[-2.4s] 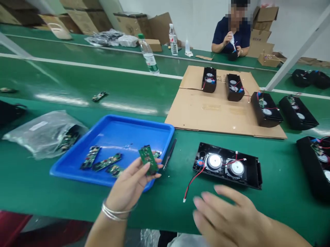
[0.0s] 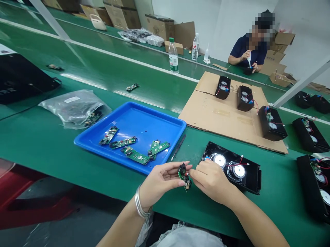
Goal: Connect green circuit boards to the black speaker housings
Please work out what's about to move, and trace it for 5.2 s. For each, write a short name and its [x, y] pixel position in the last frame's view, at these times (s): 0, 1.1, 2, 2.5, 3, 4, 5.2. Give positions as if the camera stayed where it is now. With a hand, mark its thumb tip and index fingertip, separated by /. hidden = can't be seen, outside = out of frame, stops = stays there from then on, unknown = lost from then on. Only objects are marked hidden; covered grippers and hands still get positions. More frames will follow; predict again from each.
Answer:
green circuit board: [184, 176] [211, 185] [228, 161] [229, 163] [228, 163] [223, 164] [228, 165]
left hand: [186, 182]/[188, 163] [212, 182]/[210, 173] [231, 165]/[229, 154] [234, 166]/[231, 158] [231, 166]/[227, 157] [227, 169]/[229, 160] [230, 171]/[224, 165]
right hand: [191, 171]/[195, 181] [244, 163]/[241, 159] [235, 170]/[229, 174] [236, 170]/[229, 174] [247, 166]/[243, 169] [231, 170]/[227, 172] [240, 193]/[241, 162]

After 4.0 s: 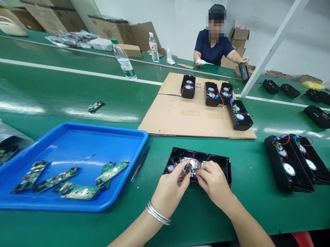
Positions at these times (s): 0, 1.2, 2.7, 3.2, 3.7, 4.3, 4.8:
green circuit board: [186, 170] [191, 170] [256, 102] [262, 105] stops
black speaker housing: [199, 168] [197, 169] [256, 110] [264, 113] stops
green circuit board: [96, 106] [96, 106] [96, 106] [96, 106] [131, 109] [150, 175] [153, 177]
black speaker housing: [212, 94] [212, 94] [192, 147] [199, 158] [209, 171] stops
left hand: [189, 174]/[193, 163] [192, 176]/[187, 171] [178, 145]/[163, 145] [141, 109]/[140, 107] [122, 110]/[122, 106] [127, 185]/[134, 174] [137, 186]/[141, 171]
right hand: [197, 173]/[195, 177] [215, 192]/[211, 160] [260, 105]/[262, 108] unknown

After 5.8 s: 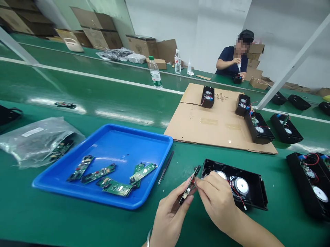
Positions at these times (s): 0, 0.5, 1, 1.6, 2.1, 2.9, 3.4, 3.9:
green circuit board: [189, 185] [197, 181] [198, 197] [220, 193] [215, 194] [213, 196] [222, 185] [226, 184]
left hand: [191, 196]/[192, 181] [195, 192]/[197, 183] [207, 207]/[204, 185] [233, 198]/[219, 179] [223, 190]/[214, 181] [218, 191]/[212, 183] [228, 184]/[222, 173] [226, 185]/[231, 183]
right hand: [199, 182]/[193, 189] [206, 181]/[199, 182] [234, 177]/[228, 177] [234, 184]/[230, 183] [232, 182]/[224, 180] [227, 179]/[223, 181] [235, 187]/[231, 193] [234, 187]/[231, 194]

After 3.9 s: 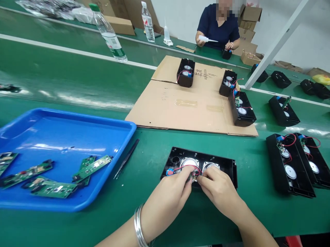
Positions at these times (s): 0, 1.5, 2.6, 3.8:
left hand: [189, 177]/[198, 174] [193, 173]/[197, 167] [187, 175]/[195, 169] [189, 179]/[199, 176]
right hand: [201, 178]/[199, 185] [215, 173]/[208, 178] [205, 169]/[201, 175] [196, 175]/[191, 177]

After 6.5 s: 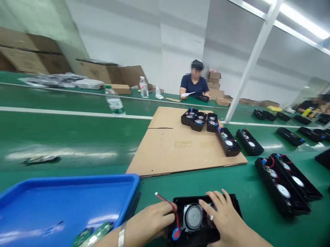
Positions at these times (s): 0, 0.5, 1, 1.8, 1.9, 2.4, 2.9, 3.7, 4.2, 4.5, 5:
black speaker housing: [204, 220] hidden hidden [207, 210] stops
green circuit board: [42, 159] [42, 159] [35, 157] [113, 245] [120, 241] [137, 239] [143, 232] outside [175, 242] [187, 239] [187, 220]
left hand: [164, 231]/[175, 229] [88, 157]/[87, 156] [83, 144]/[81, 142] outside/[109, 237] [119, 246]/[117, 240] [146, 226]/[136, 237] [148, 229]/[143, 223] outside/[157, 230] unknown

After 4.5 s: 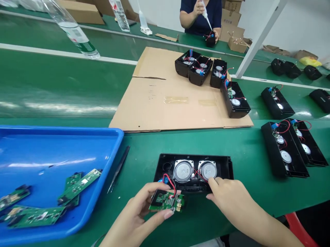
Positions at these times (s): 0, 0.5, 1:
green circuit board: [167, 201] [169, 183] [172, 180]
left hand: [171, 206]/[168, 193] [170, 187]/[165, 174] [175, 184]/[175, 170]
right hand: [211, 195]/[212, 189] [189, 183]/[181, 183] [187, 180]/[184, 185]

